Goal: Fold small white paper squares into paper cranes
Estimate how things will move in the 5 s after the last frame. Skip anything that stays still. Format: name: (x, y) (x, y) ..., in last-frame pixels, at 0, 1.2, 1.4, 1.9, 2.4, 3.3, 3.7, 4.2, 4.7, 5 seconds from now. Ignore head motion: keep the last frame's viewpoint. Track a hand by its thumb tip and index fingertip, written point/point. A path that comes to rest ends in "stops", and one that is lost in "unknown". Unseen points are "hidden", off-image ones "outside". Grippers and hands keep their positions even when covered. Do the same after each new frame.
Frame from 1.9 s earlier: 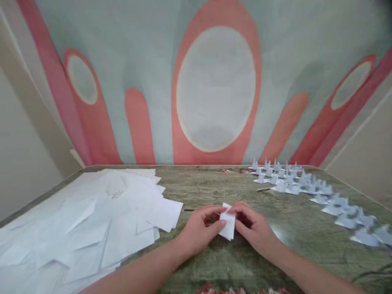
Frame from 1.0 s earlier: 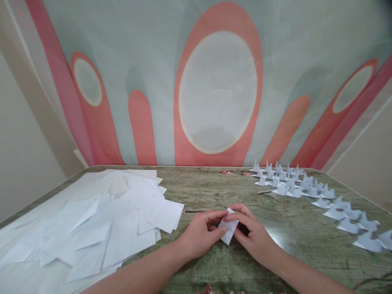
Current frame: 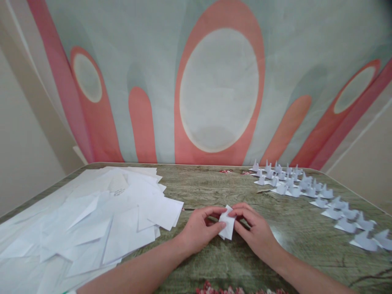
small folded white paper square: (228, 224) (229, 230) (230, 231) (227, 227) (224, 225) (222, 229) (227, 216) (229, 213) (228, 215) (226, 218)
left hand: (228, 227)/(229, 213) (231, 228)/(227, 225) (230, 228)/(227, 227) (227, 221)/(225, 225) (224, 216)/(221, 221) (224, 218)/(225, 219) (223, 218)/(223, 208) (222, 217)/(226, 208) (223, 219)/(228, 214) (222, 220)/(223, 221)
right hand: (233, 221)/(229, 218) (233, 222)/(230, 225) (233, 223)/(230, 226) (234, 223)/(230, 229) (234, 224)/(232, 228) (229, 226)/(229, 223) (233, 217)/(236, 226) (236, 214)/(238, 221) (232, 218)/(232, 221) (232, 222)/(229, 225)

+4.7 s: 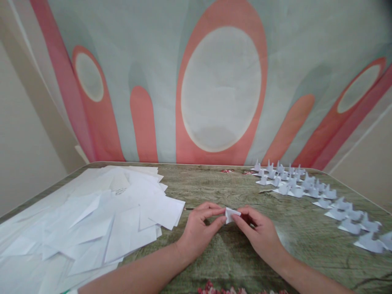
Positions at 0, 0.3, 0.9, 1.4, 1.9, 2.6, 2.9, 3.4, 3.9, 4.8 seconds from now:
small folded white paper square: (230, 215) (228, 218) (229, 217) (228, 218) (229, 218) (229, 221) (229, 222) stops
left hand: (225, 218)/(230, 213) (224, 219)/(226, 220) (224, 219)/(225, 219) (225, 220)/(224, 221) (227, 223)/(224, 221) (226, 222)/(226, 223) (226, 222)/(225, 224) (228, 223)/(228, 227) (228, 224)/(228, 227) (227, 219)/(226, 220)
right hand: (235, 217)/(234, 221) (234, 222)/(232, 224) (234, 223)/(230, 224) (233, 225)/(228, 225) (234, 224)/(228, 222) (233, 226)/(225, 221) (232, 227)/(224, 224) (232, 228)/(226, 231) (233, 229)/(226, 232) (230, 226)/(236, 237)

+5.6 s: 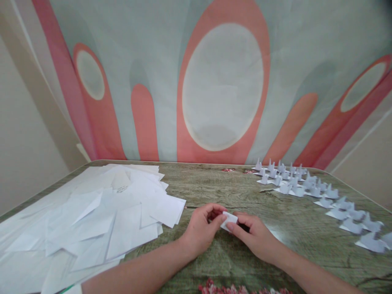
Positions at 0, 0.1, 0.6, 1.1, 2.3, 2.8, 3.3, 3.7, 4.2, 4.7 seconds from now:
left hand: (226, 217)/(227, 213) (225, 217)/(225, 210) (225, 216)/(224, 210) (231, 222)/(231, 222) (223, 217)/(228, 217) (222, 224)/(228, 222) (224, 233)/(230, 226) (225, 237)/(230, 226) (230, 237)/(229, 223) (234, 249)/(229, 223)
right hand: (227, 224)/(234, 236) (227, 223)/(233, 235) (231, 220)/(234, 230) (234, 217)/(234, 226) (233, 217)/(233, 220) (232, 221)/(229, 222) (235, 225)/(230, 223) (237, 219)/(226, 215) (243, 231)/(232, 225) (243, 225)/(235, 223)

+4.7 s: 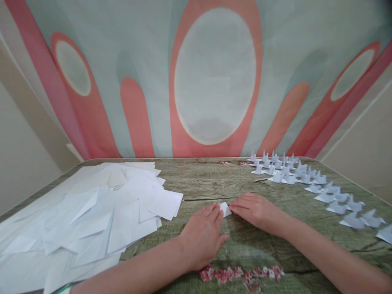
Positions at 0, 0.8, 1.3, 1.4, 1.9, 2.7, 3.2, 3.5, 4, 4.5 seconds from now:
left hand: (229, 236)/(224, 213) (227, 244)/(223, 218) (226, 241)/(222, 216) (226, 241)/(221, 216) (225, 237)/(225, 217) (227, 239)/(226, 215) stops
right hand: (237, 214)/(230, 212) (236, 215)/(228, 214) (230, 210)/(228, 213) (229, 210)/(228, 213) (227, 207)/(228, 211) (226, 206)/(226, 209) (228, 206)/(226, 209) (228, 206)/(227, 210) (228, 206)/(227, 209) (227, 203)/(228, 206)

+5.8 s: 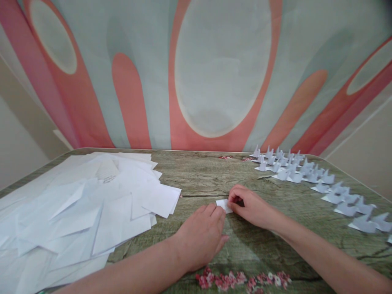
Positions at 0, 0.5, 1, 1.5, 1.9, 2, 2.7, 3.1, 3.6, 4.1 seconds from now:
left hand: (230, 239)/(225, 219) (230, 240)/(225, 219) (229, 240)/(226, 214) (229, 240)/(225, 216) (230, 240)/(225, 218) (230, 240)/(225, 218) (229, 238)/(224, 218) (224, 228)/(220, 223) (222, 225)/(229, 213) (227, 230)/(229, 214)
right hand: (232, 204)/(232, 206) (235, 199)/(231, 201) (247, 219)/(224, 210) (241, 215)/(229, 209) (242, 213)/(232, 207) (245, 211)/(232, 205) (245, 216)/(229, 206) (245, 215)/(229, 207) stops

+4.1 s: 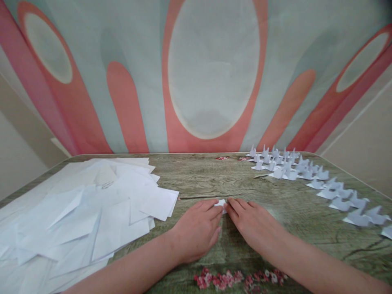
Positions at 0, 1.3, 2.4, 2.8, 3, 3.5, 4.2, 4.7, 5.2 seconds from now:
left hand: (223, 230)/(225, 214) (217, 219)/(224, 215) (216, 217)/(218, 207) (216, 217)/(219, 206) (216, 217)/(221, 205) (214, 218)/(217, 209) (212, 215)/(216, 209) (213, 213)/(214, 212) (211, 216)/(212, 214)
right hand: (239, 215)/(227, 207) (234, 209)/(223, 202) (229, 215)/(215, 209) (231, 219)/(218, 215) (231, 218)/(218, 214) (228, 221)/(215, 218) (232, 212)/(217, 217) (232, 212)/(219, 221) (238, 212)/(218, 219)

